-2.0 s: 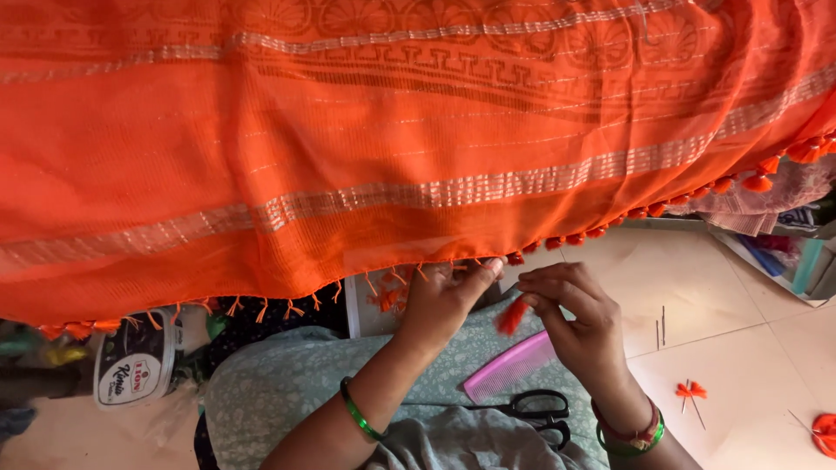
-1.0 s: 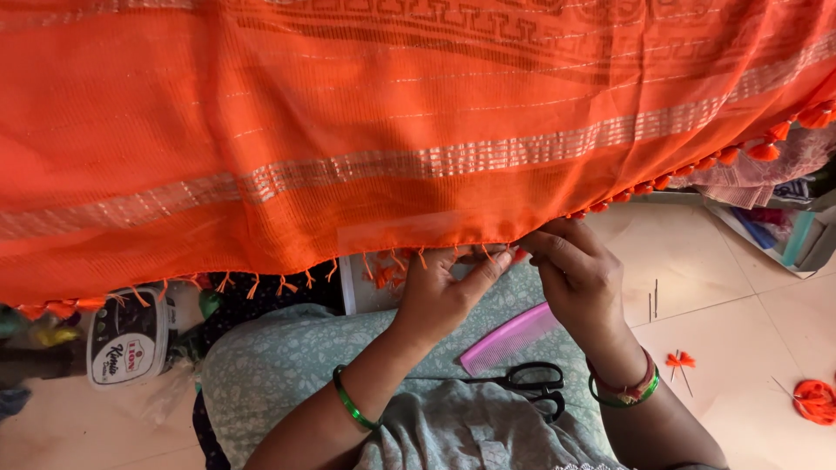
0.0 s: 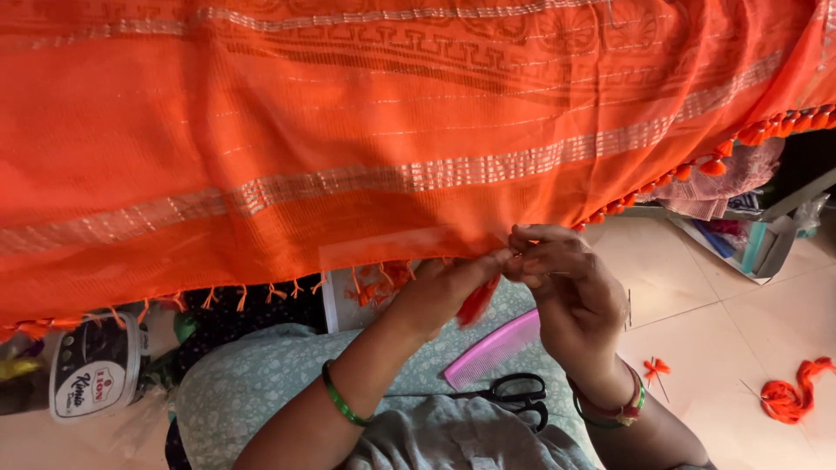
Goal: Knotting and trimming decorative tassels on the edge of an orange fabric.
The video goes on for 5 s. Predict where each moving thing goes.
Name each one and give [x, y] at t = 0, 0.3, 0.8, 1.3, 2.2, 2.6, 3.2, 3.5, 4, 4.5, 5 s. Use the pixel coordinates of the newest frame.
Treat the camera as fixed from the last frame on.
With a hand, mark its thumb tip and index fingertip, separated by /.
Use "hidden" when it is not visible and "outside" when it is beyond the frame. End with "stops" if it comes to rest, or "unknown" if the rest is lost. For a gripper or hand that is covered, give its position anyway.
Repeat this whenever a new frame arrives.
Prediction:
orange thread tassel: [477, 302] [485, 298] [484, 298] [479, 301] [543, 232] [491, 311] [474, 282] [480, 297] [482, 295] [484, 292] [495, 281]
left hand: [493, 257]/[500, 252] [507, 263]/[522, 259] [499, 252]/[512, 270] [494, 245]/[509, 252] [482, 272]/[490, 266] [484, 285]/[491, 269] [462, 275]/[470, 272] [477, 263]/[485, 265] [471, 279]/[470, 268] [487, 256]/[498, 267] [484, 254]/[493, 258]
right hand: [533, 267]/[532, 265] [548, 258]/[555, 248] [542, 243]/[557, 241] [540, 259]/[553, 265] [660, 183]/[670, 183] [572, 319]/[548, 321] [490, 253]/[479, 264] [486, 276]/[470, 279] [484, 254]/[472, 260] [500, 276]/[477, 292] [504, 291]/[486, 311]

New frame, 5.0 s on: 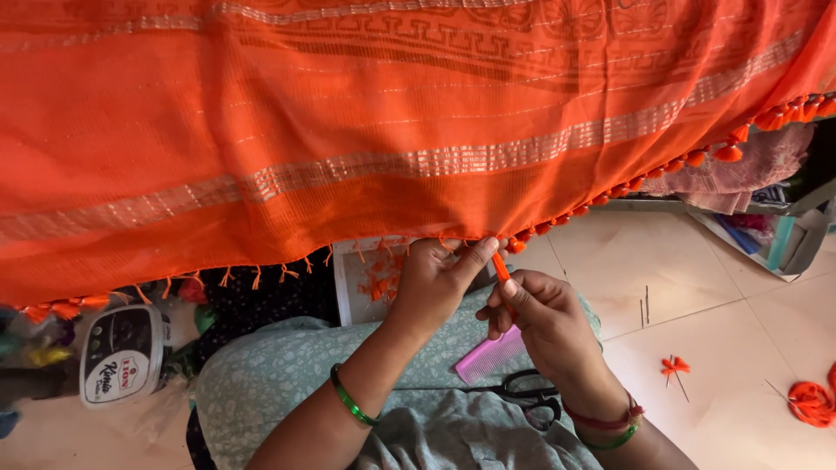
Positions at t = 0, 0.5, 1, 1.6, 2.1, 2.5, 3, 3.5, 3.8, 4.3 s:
orange thread tassel: [502, 272] [491, 278] [484, 265] [481, 274] [480, 282] [478, 288] hidden hidden hidden [482, 283]
left hand: [490, 244]/[500, 248] [477, 267]/[484, 244] [480, 259]/[496, 266] [480, 251]/[493, 249] [473, 264]/[474, 253] [483, 252]/[494, 258] [475, 264]/[475, 253] [485, 253]/[497, 253] [477, 257]/[480, 253] [489, 254]/[496, 247]
right hand: [511, 282]/[493, 302] [493, 301]/[481, 317] [498, 283]/[501, 266] [491, 261]/[477, 259] [485, 240]/[474, 247] [490, 264]/[476, 271] [485, 246]/[465, 245] [484, 266]/[473, 269] [489, 253]/[477, 235] [502, 256]/[484, 253]

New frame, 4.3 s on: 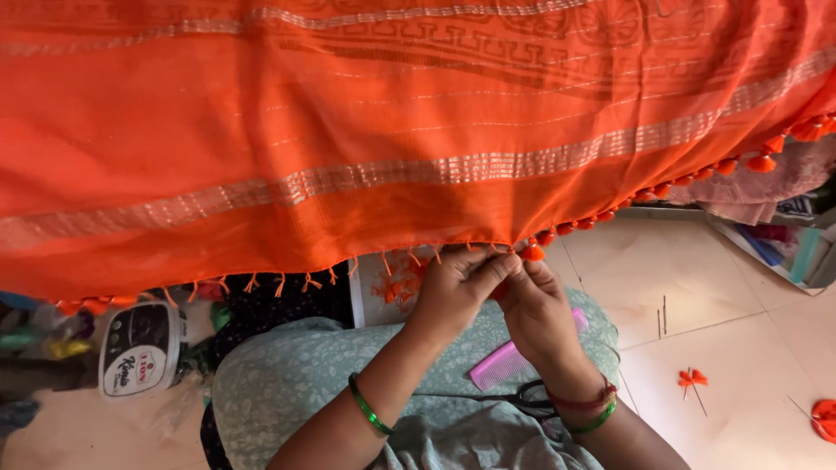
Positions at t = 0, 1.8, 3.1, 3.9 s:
orange thread tassel: [499, 289] hidden [501, 265] [505, 265]
left hand: [508, 259]/[515, 253] [503, 256]/[514, 250] [496, 244]/[506, 246] [499, 244]/[510, 248]
right hand: [519, 262]/[501, 258] [707, 5]/[712, 8] [711, 288]/[687, 297] outside/[818, 297]

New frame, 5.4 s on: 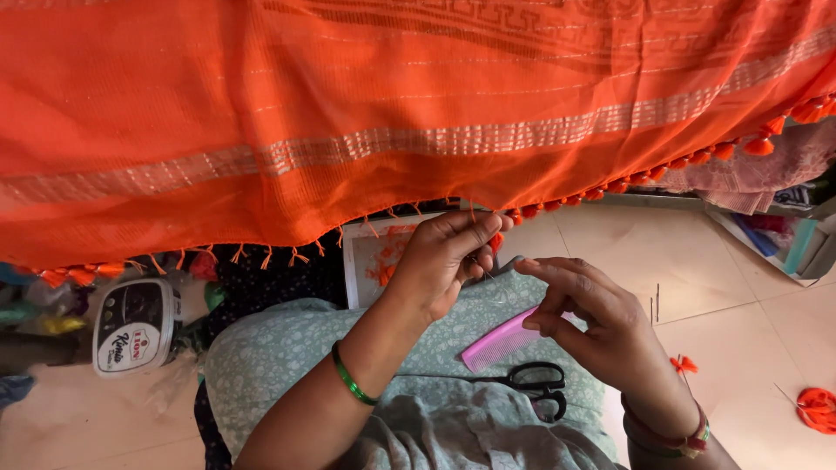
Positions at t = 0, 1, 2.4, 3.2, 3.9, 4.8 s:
orange thread tassel: [495, 243] [477, 269] [458, 243] [478, 236] hidden [488, 231]
left hand: [489, 219]/[503, 226] [492, 247]/[497, 253] [474, 239]/[472, 232] [474, 242]/[476, 239] [473, 238]/[476, 224] [487, 240]/[473, 237]
right hand: [530, 323]/[522, 267] [531, 273]/[529, 264] [488, 224]/[474, 210] [518, 275]/[497, 263] [486, 214]/[468, 203] [500, 231]/[492, 229]

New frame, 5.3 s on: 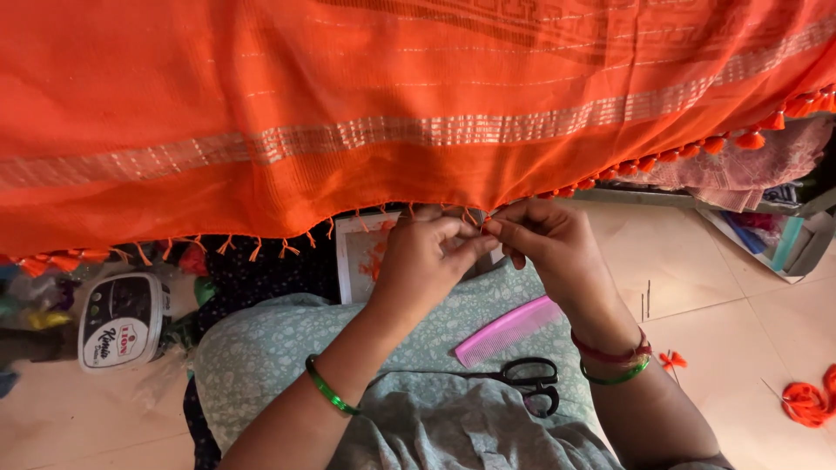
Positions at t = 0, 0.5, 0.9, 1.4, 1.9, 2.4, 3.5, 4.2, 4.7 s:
orange thread tassel: [485, 228] [484, 222] [484, 225] [485, 227] [485, 246] [491, 243] [484, 257] [486, 241] [491, 225]
left hand: [484, 231]/[471, 236] [485, 240]/[473, 241] [493, 245]/[487, 241] [488, 252]/[484, 245] [483, 240]/[479, 240] [486, 250]/[484, 250] [464, 247]/[474, 226] [472, 223]/[467, 228] [502, 242]/[500, 234]
right hand: [495, 228]/[491, 230] [491, 227]/[488, 223] [501, 236]/[504, 230] [517, 232]/[508, 223] [501, 246]/[483, 226] [508, 230]/[509, 222] [504, 253]/[505, 244] [530, 237]/[509, 225] [521, 241]/[518, 230]

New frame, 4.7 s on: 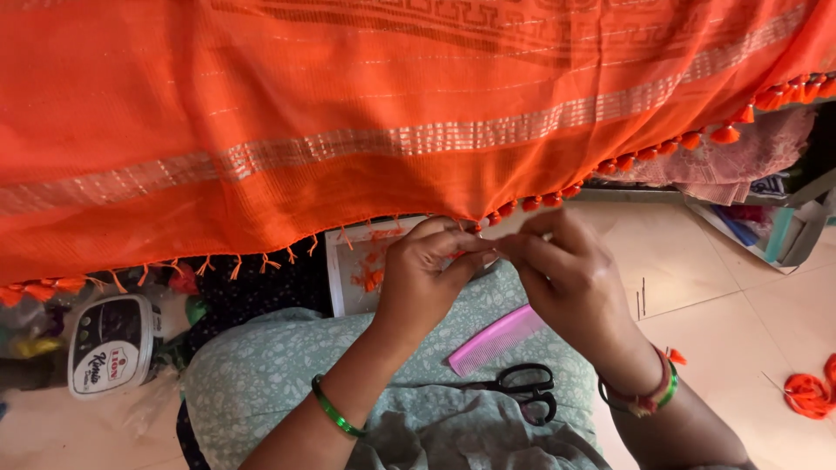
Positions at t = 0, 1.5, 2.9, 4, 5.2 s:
orange thread tassel: [477, 238] [486, 250] [474, 241] [472, 241] [472, 216]
black scissors: [509, 388] [509, 388] [509, 388] [509, 388] [602, 393]
left hand: [489, 254]/[486, 247] [476, 230]/[472, 232] [467, 214]/[458, 222] [469, 265]/[467, 263] [475, 237]/[467, 237]
right hand: [506, 253]/[502, 243] [525, 236]/[534, 236] [519, 238]/[531, 245] [568, 438]/[555, 408] [616, 420]/[602, 408]

